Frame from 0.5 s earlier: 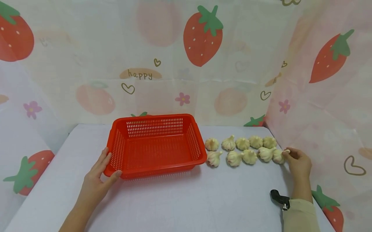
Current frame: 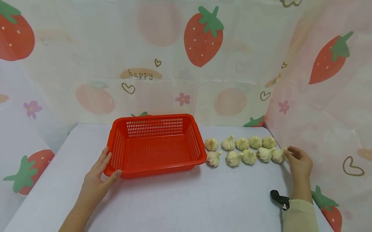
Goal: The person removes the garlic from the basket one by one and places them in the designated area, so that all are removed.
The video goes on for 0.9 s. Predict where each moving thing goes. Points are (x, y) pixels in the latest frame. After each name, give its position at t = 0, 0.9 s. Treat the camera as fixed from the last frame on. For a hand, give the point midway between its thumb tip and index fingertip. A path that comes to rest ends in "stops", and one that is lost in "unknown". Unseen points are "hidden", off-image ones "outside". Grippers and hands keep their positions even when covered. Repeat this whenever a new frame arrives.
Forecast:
right hand: (277, 146) (281, 134)

